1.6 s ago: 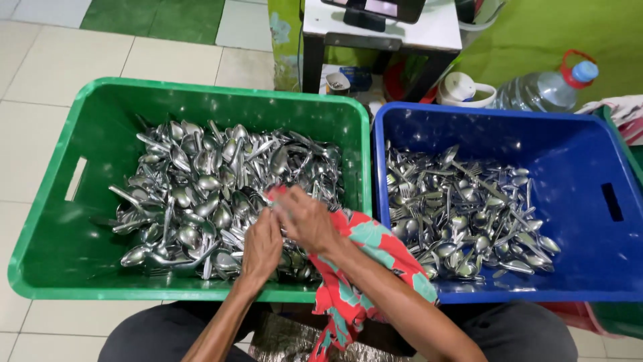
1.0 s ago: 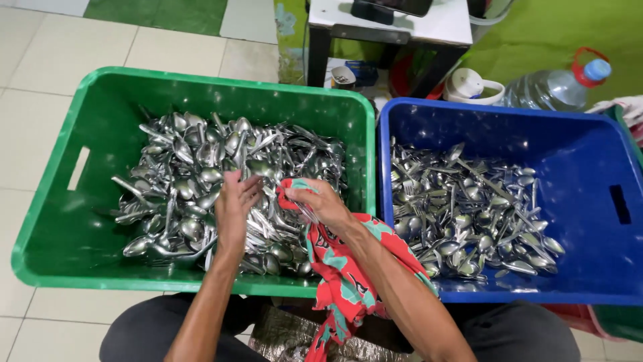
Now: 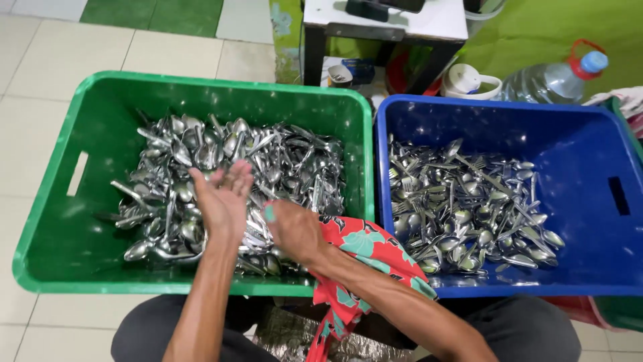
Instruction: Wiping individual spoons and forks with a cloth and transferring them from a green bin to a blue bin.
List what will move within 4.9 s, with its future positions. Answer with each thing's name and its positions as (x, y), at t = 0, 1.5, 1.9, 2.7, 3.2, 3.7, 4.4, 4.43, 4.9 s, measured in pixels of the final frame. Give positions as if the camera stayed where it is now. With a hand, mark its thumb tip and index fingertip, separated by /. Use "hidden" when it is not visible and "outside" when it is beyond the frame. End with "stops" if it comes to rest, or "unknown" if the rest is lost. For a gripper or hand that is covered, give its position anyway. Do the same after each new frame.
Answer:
red floral cloth: (362, 261) (349, 264) (353, 267) (357, 264) (352, 271) (355, 275) (350, 282) (351, 282) (363, 276)
steel spoon: (256, 199) (285, 183) (279, 197) (289, 191) (319, 193) (317, 205) (289, 231) (291, 233) (268, 206)
left hand: (195, 174)/(221, 174) (273, 207)/(291, 206) (274, 207)/(287, 203) (284, 214)/(292, 207) (315, 204)/(310, 204) (309, 213)/(301, 223) (260, 184)/(277, 177) (255, 182)/(272, 176) (251, 189)/(268, 182)
right hand: (270, 221)/(275, 218) (305, 167)/(305, 167) (281, 193)/(279, 186) (296, 179)/(295, 179) (314, 170)/(314, 190) (295, 177)/(300, 204) (269, 226)/(266, 242) (269, 226)/(264, 243) (269, 221)/(271, 220)

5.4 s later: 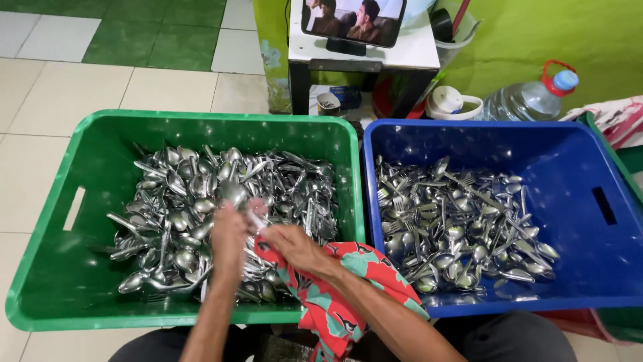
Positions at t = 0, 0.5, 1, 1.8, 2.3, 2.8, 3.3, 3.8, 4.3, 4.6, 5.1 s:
steel spoon: (246, 209) (274, 214) (280, 216) (274, 221) (283, 225) (292, 221) (305, 207) (308, 200) (309, 200) (300, 200) (281, 247)
left hand: (227, 205)/(242, 197) (264, 224)/(281, 226) (270, 230)/(285, 238) (267, 230)/(282, 233) (276, 240)/(280, 241) (280, 241)/(281, 237) (319, 249)/(281, 224) (327, 250)/(319, 263) (312, 258)/(317, 259) (273, 223)/(274, 207) (250, 217)/(269, 212)
right hand: (260, 240)/(275, 262) (284, 204)/(285, 193) (287, 198)/(294, 203) (284, 211)/(277, 205) (289, 205)/(285, 202) (302, 195)/(297, 196) (320, 181)/(318, 197) (320, 181)/(312, 181) (322, 181)/(315, 181) (300, 200)/(294, 214) (284, 221)/(273, 214)

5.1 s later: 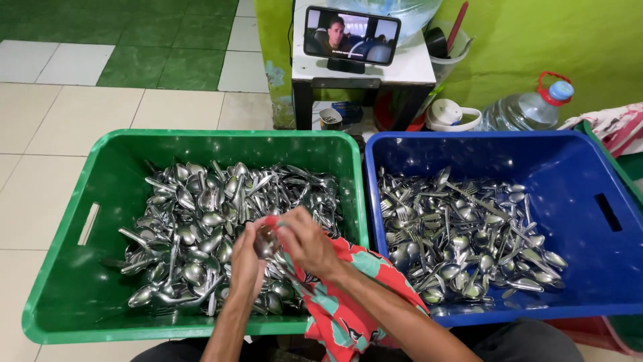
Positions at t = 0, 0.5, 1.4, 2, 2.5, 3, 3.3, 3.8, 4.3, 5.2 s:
red floral cloth: (350, 297) (342, 295) (331, 284) (341, 284) (398, 339) (369, 331) (408, 336) (379, 318) (323, 279) (338, 294)
steel spoon: (278, 256) (252, 233) hidden hidden hidden hidden hidden hidden hidden (241, 214)
left hand: (248, 227)/(267, 222) (207, 218)/(223, 213) (280, 243)/(282, 234) (281, 257)/(287, 262) (374, 339)/(377, 341) (322, 341)/(312, 281) (377, 361)/outside (320, 269)/(330, 262) (228, 191)/(250, 198) (227, 199)/(240, 206)
right hand: (280, 230)/(269, 224) (273, 236)/(273, 232) (327, 228)/(315, 230) (345, 221)/(330, 244) (495, 355)/(468, 345) (466, 349)/(464, 341) (439, 305)/(452, 313) (405, 284)/(394, 263) (275, 217)/(271, 227) (279, 242)/(272, 253)

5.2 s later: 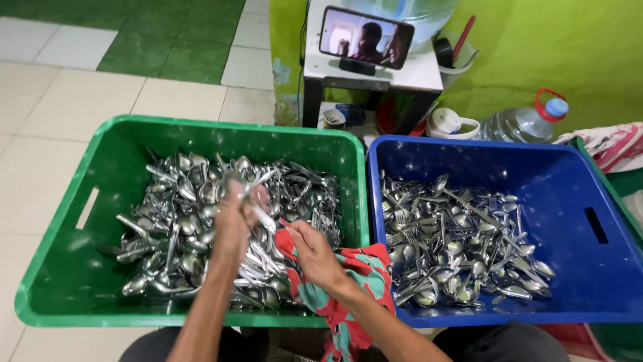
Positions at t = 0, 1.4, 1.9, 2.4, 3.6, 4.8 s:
red floral cloth: (344, 287) (345, 287) (340, 303) (340, 287) (341, 281) (339, 272)
steel spoon: (253, 203) (253, 205) (423, 193) hidden hidden hidden
steel spoon: hidden hidden hidden hidden (228, 200) (278, 222)
left hand: (240, 187)/(251, 196) (255, 226)/(263, 221) (396, 255)/(395, 229) (235, 206)/(236, 204) (240, 223)/(234, 217) (255, 202)/(246, 215)
right hand: (289, 233)/(281, 243) (299, 215)/(296, 219) (279, 238)/(280, 234) (294, 216)/(295, 215) (294, 215)/(294, 215) (294, 200)/(287, 192)

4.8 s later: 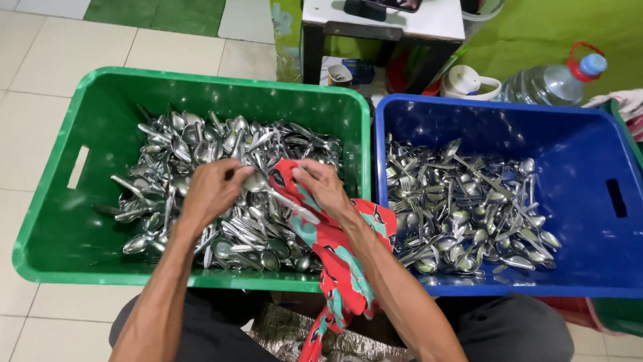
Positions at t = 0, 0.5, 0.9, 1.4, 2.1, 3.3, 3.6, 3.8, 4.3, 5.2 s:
steel spoon: (276, 195) (253, 180) (269, 158) (291, 136) (241, 152) (277, 184) (279, 178) (269, 173) (277, 180) (274, 183)
left hand: (251, 174)/(242, 188) (233, 164)/(226, 177) (250, 163)/(254, 183) (312, 213)/(306, 225) (236, 165)/(252, 168) (269, 194)/(280, 208) (265, 188)/(284, 201) (258, 185)/(276, 189) (273, 184)/(283, 193) (274, 195)/(275, 199)
right hand: (294, 172)/(286, 163) (272, 198)/(274, 201) (286, 181)/(287, 181) (303, 168)/(302, 164) (296, 173)/(294, 174) (290, 175)/(292, 171) (297, 167)/(298, 165) (326, 151)/(324, 146) (293, 170)/(287, 161) (288, 178)/(283, 172)

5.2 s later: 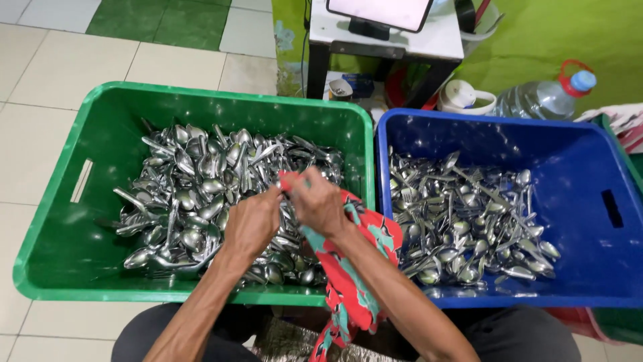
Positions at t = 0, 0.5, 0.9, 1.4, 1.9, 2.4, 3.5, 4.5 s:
red floral cloth: (350, 263) (346, 262) (340, 259) (348, 268) (351, 267) (347, 272) (343, 267) (336, 267)
steel spoon: (278, 191) (290, 191) (294, 173) (295, 189) (264, 191) (249, 185) (288, 188) hidden
left hand: (278, 203)/(279, 207) (280, 205)/(278, 209) (288, 190)/(294, 190) (286, 172)/(286, 167) (249, 165)/(271, 165) (212, 152)/(225, 158) (276, 202)/(288, 194) (256, 182)/(259, 174)
right hand: (292, 187)/(286, 181) (304, 169)/(300, 168) (322, 170)/(318, 165) (287, 184)/(290, 196) (273, 212)/(262, 194) (273, 205)/(291, 211) (303, 177)/(298, 167) (292, 194)/(295, 193)

